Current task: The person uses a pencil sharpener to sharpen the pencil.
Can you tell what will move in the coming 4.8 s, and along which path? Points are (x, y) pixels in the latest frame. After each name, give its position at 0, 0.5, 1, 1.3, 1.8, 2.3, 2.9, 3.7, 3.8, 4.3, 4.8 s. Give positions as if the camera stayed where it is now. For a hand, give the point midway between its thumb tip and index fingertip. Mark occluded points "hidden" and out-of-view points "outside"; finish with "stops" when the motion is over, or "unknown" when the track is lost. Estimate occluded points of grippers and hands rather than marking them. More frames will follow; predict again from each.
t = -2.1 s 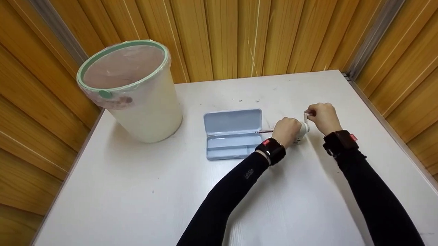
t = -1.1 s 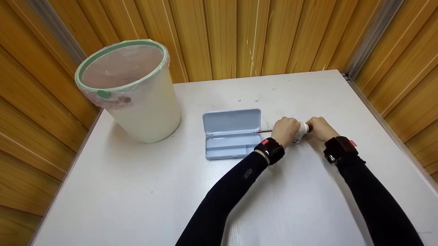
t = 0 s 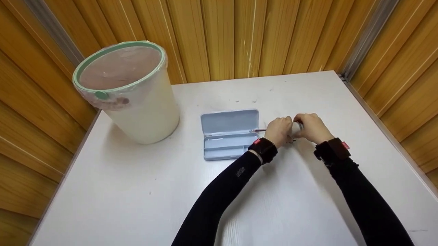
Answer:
red pencil: (264, 130) (268, 129) (273, 129) (275, 128) (274, 129) (273, 128) (272, 129) (271, 130) (270, 130) (249, 127) (244, 122)
left hand: (292, 133) (282, 132) (282, 132) (280, 133) (281, 134) (281, 134) (279, 134) (275, 135) (275, 135) (253, 130) (249, 126)

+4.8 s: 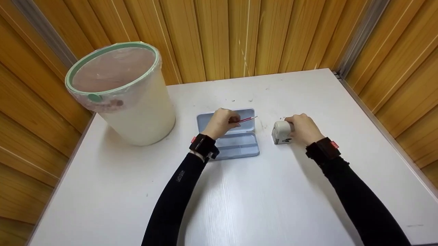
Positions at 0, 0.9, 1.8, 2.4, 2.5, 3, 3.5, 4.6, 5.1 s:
red pencil: (239, 122) (233, 126) (229, 139) (226, 142) (223, 144) (215, 146) (211, 146) stops
white hand-crank pencil sharpener: (282, 132) (282, 132) (286, 131) (286, 131) (286, 131) (286, 131) (286, 131) (281, 131) (274, 125)
light blue pencil case: (228, 135) (228, 135) (228, 135) (226, 134) (225, 134) (215, 135) stops
left hand: (244, 126) (239, 131) (234, 142) (231, 145) (229, 146) (220, 147) (229, 136) (258, 134) (265, 132)
right hand: (291, 131) (290, 131) (261, 142) (255, 153) (254, 154) (246, 154) (252, 142) (287, 131) (281, 126)

